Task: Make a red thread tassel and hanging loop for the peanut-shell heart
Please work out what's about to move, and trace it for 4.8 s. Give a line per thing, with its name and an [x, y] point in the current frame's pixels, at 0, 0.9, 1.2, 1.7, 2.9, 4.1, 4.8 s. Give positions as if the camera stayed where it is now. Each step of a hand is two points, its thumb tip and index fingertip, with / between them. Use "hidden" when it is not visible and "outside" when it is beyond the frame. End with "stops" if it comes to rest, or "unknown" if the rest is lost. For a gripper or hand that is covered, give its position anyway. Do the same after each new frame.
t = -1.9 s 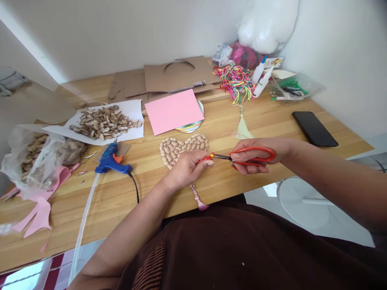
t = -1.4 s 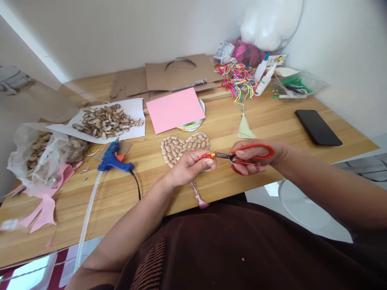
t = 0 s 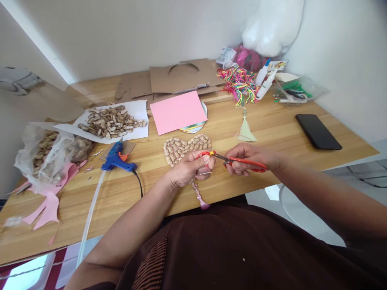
red-handled scissors: [239, 162] [235, 150] [237, 144] [221, 149] [217, 165] [223, 169] [222, 169]
red thread tassel: [206, 153] [210, 147] [210, 138] [200, 137] [197, 133] [201, 134] [200, 134]
yellow thread: [212, 153] [221, 149] [220, 143] [207, 146] stops
left hand: [213, 157]/[207, 169] [207, 148]/[204, 145] [214, 152]/[215, 151] [208, 146]/[207, 147] [206, 145]/[207, 143] [209, 148]/[205, 145] [210, 148]/[206, 145]
right hand: [231, 167]/[234, 173] [218, 156]/[225, 153] [216, 149]/[223, 146] [202, 156]/[211, 152] [202, 172]/[211, 174] [211, 164]/[211, 179] [212, 161]/[211, 179]

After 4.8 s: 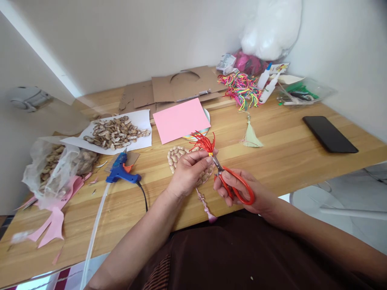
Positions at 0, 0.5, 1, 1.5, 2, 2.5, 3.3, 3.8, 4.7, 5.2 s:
red-handled scissors: [231, 181] [230, 178] [229, 178] [233, 180] [234, 182] [232, 184] [242, 187] [243, 189] [240, 190] [244, 193]
red thread tassel: [205, 143] [204, 145] [203, 143] [205, 145] [204, 148] [198, 151] [198, 151] [200, 151] [200, 153] [197, 149]
left hand: [216, 159]/[212, 155] [216, 157]/[214, 155] [211, 153]/[213, 159] [214, 156]/[215, 158] [215, 159]/[211, 160] [217, 160]/[212, 164] [218, 161]/[215, 160] [219, 163]/[212, 167] [221, 164]/[214, 168] [217, 161]/[216, 157]
right hand: [220, 173]/[219, 191] [219, 171]/[220, 186] [220, 175]/[219, 184] [227, 169]/[220, 188] [231, 165]/[225, 191] [223, 177]/[219, 191] [233, 174]/[229, 199] [230, 173]/[230, 198] [222, 184]/[226, 195] [232, 180]/[232, 198]

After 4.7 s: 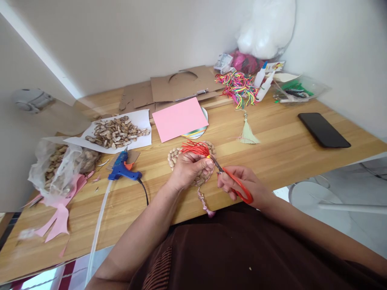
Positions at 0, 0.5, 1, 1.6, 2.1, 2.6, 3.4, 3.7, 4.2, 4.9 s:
red-handled scissors: [232, 180] [236, 180] [237, 179] [234, 178] [229, 178] [226, 180] [253, 136] [278, 117] [281, 115] [281, 115]
red thread tassel: [197, 149] [195, 146] [197, 147] [197, 147] [198, 146] [199, 145] [198, 141] [195, 139] [200, 140] [210, 142]
yellow thread: [209, 156] [207, 153] [208, 156] [208, 155] [207, 154] [207, 154] [207, 151] [205, 150] [206, 153] [204, 150]
thin pale pink string: hidden hidden hidden hidden hidden hidden [239, 139] [276, 138] [283, 133] [283, 133]
left hand: [217, 159]/[211, 164] [214, 157]/[213, 153] [214, 159]/[213, 156] [214, 159]/[210, 162] [213, 158]/[212, 157] [212, 157]/[211, 159] [212, 154]/[213, 150] [212, 152]/[211, 149] [214, 155]/[210, 158] [203, 146]/[202, 147]
right hand: [218, 177]/[222, 189] [227, 173]/[228, 191] [225, 167]/[225, 189] [222, 166]/[224, 188] [215, 176]/[221, 186] [213, 177]/[219, 188] [252, 141]/[259, 146] [275, 120]/[285, 123] [221, 142]/[222, 145] [214, 132]/[220, 110]

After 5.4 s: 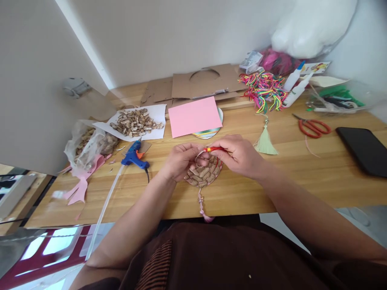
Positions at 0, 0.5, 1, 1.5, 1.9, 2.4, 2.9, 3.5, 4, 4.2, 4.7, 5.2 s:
red thread tassel: [218, 149] [218, 153] [220, 148] [227, 141] [239, 138] [267, 126] [282, 115] [243, 127] [218, 146] [217, 146] [213, 146] [213, 149]
yellow thread: [209, 149] [204, 149] [198, 144] [196, 135] [189, 120] [185, 81] [241, 103] [252, 127] stops
left hand: [208, 148]/[205, 152] [203, 144]/[198, 150] [187, 141]/[183, 146] [174, 131]/[172, 136] [158, 112]/[158, 120] [174, 75]/[170, 82] [242, 92]/[234, 95] [238, 123]/[232, 121] [220, 138]/[216, 135] [217, 140]/[214, 136] [215, 144]/[212, 137] [214, 142]/[212, 142]
right hand: [213, 150]/[210, 152] [214, 151]/[209, 153] [215, 148]/[209, 150] [218, 143]/[213, 145] [224, 133]/[222, 137] [254, 108]/[250, 115] [266, 103]/[256, 106] [227, 133]/[225, 118] [216, 142]/[213, 135] [219, 139]/[215, 138] [221, 141]/[217, 141] [221, 138]/[226, 145]

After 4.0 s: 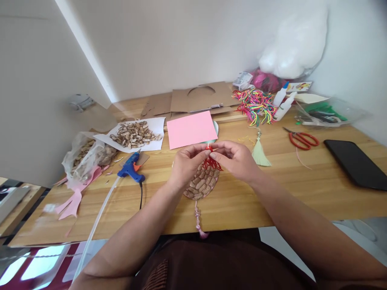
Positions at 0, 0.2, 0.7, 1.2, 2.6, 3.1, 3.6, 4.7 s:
red thread tassel: [211, 160] [211, 160] [210, 161] [210, 164] [216, 172] [223, 168] [257, 127] [256, 141]
single red thread: hidden hidden hidden [216, 156] [229, 148] [254, 133] [281, 133] [198, 213]
left hand: [213, 151]/[210, 147] [212, 153]/[209, 149] [209, 156]/[207, 149] [209, 154]/[207, 155] [218, 156]/[217, 164] [226, 151]/[222, 156] [272, 104]/[267, 107] [189, 207]/[193, 194]
right hand: [210, 154]/[208, 148] [214, 151]/[210, 150] [216, 154]/[212, 154] [215, 151]/[220, 157] [253, 115]/[258, 134] [290, 104]/[283, 122] [320, 99]/[295, 113] [197, 201]/[200, 197]

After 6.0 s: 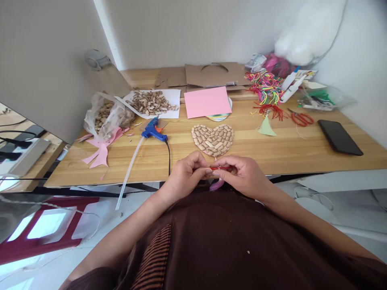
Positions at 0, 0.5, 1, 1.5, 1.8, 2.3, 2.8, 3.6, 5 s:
peanut-shell heart with pink backing and tassel: [212, 140] [212, 140] [212, 140] [212, 140] [212, 140] [212, 140] [212, 141] [214, 143] [216, 149]
single red thread: [215, 168] [215, 162] [215, 166] [215, 165] [214, 161] [222, 156] [208, 148] [198, 140] [191, 137]
left hand: [213, 169]/[205, 171] [212, 164]/[210, 159] [218, 166]/[214, 160] [213, 165]/[213, 163] [203, 160]/[205, 162] [205, 160]/[203, 164] [205, 149]/[200, 154] [197, 144]/[192, 149] [186, 143]/[182, 148]
right hand: [214, 172]/[211, 169] [220, 163]/[220, 168] [218, 166]/[218, 170] [218, 167]/[217, 170] [223, 163]/[221, 162] [238, 150]/[240, 155] [233, 128]/[232, 128] [229, 131]/[234, 130] [226, 143]/[231, 131]

